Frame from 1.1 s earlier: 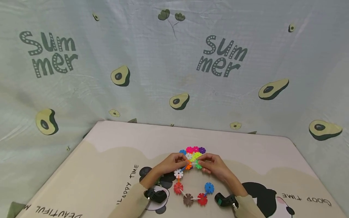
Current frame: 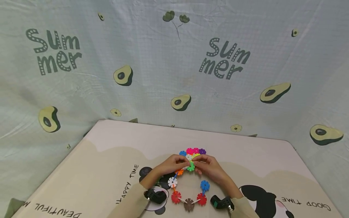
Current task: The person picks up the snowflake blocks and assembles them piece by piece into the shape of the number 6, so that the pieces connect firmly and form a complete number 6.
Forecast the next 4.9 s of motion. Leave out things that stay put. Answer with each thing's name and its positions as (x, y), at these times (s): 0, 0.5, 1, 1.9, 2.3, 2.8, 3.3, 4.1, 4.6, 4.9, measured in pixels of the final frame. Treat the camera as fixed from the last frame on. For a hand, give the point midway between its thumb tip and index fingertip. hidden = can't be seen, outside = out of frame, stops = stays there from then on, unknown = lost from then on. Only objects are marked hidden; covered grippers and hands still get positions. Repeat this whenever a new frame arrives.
right hand: (191, 162) (194, 160) (196, 157) (197, 160) (197, 160) (196, 164) (195, 166) (194, 166) (195, 167) (198, 169)

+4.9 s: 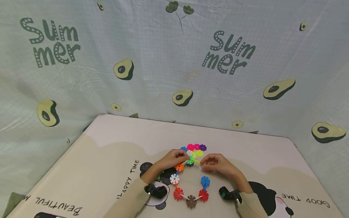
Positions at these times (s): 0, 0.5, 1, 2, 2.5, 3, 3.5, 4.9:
multicolored snowflake block assembly: (190, 183) (190, 184) (192, 181) (194, 176) stops
right hand: (199, 166) (204, 178) (205, 175) (200, 160) (199, 160) (198, 161) (197, 160) (198, 153)

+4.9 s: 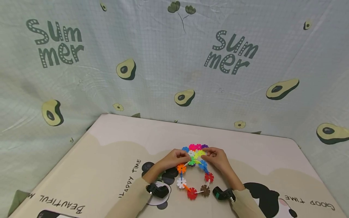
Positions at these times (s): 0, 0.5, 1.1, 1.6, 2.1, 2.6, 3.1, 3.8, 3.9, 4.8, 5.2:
yellow snowflake block: (201, 154) (202, 154) (200, 156) (198, 157) (198, 158) (198, 159) stops
right hand: (200, 153) (200, 155) (200, 155) (199, 156) (199, 157) (198, 159) (197, 160) (196, 157) stops

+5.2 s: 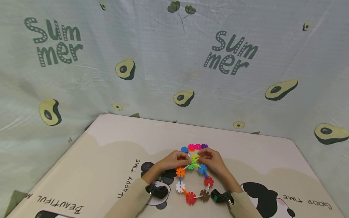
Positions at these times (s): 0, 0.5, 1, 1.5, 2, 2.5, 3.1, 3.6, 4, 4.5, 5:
multicolored snowflake block assembly: (194, 182) (194, 180) (194, 180) (194, 181) (193, 181) (192, 182) (189, 184) stops
green snowflake block: (191, 165) (191, 164) (191, 164) (192, 165) (191, 166) (190, 165) (184, 169) stops
yellow snowflake block: (197, 166) (197, 165) (197, 164) (197, 165) (196, 166) (196, 166) (191, 170) stops
yellow snowflake block: (195, 160) (194, 160) (195, 159) (195, 160) (194, 161) (193, 162) (189, 165) stops
yellow snowflake block: (196, 157) (200, 155) (202, 155) (201, 156) (199, 157) (198, 158) (193, 160) stops
right hand: (196, 157) (199, 152) (200, 153) (200, 153) (198, 155) (197, 156) (193, 158) (192, 157) (191, 162) (190, 163) (193, 159)

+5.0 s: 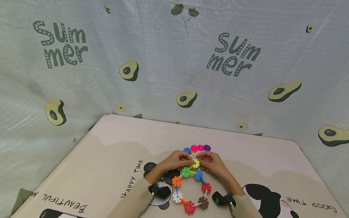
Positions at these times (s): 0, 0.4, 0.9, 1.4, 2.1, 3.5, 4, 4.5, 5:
purple snowflake block: (207, 148) (207, 148) (207, 148) (207, 148) (207, 148) (207, 148) (207, 148) (208, 151) (207, 157)
right hand: (195, 160) (196, 157) (200, 155) (200, 159) (198, 162) (205, 152) (205, 149) (206, 151) (206, 154)

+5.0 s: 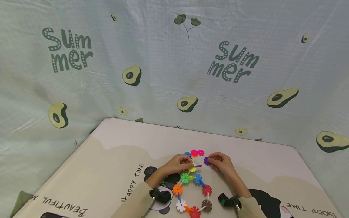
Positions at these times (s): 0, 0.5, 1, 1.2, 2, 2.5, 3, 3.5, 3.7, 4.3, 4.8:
green snowflake block: (185, 178) (185, 178) (185, 178) (185, 178) (185, 178) (185, 178) (184, 179) (185, 182) (185, 182) (183, 188) (182, 189)
yellow snowflake block: (191, 177) (192, 177) (192, 176) (192, 177) (191, 178) (191, 177) (191, 178) (192, 179) (191, 180) (189, 184) (189, 184)
yellow snowflake block: (189, 173) (189, 173) (189, 172) (189, 172) (188, 173) (188, 173) (187, 174) (188, 176) (187, 176) (185, 181) (184, 182)
yellow snowflake block: (193, 168) (193, 167) (192, 167) (192, 167) (192, 168) (192, 168) (191, 169) (191, 170) (190, 171) (186, 175) (185, 175)
purple snowflake block: (198, 166) (199, 166) (198, 165) (198, 165) (198, 167) (197, 166) (196, 166) (195, 167) (194, 167) (192, 170) (191, 171)
purple snowflake block: (207, 160) (207, 163) (206, 163) (205, 164) (203, 166) (202, 165) (201, 165) (200, 165) (199, 165) (196, 168) (196, 168)
right hand: (206, 158) (205, 160) (205, 160) (204, 161) (202, 163) (202, 163) (201, 162) (200, 161) (199, 161) (196, 163) (200, 156)

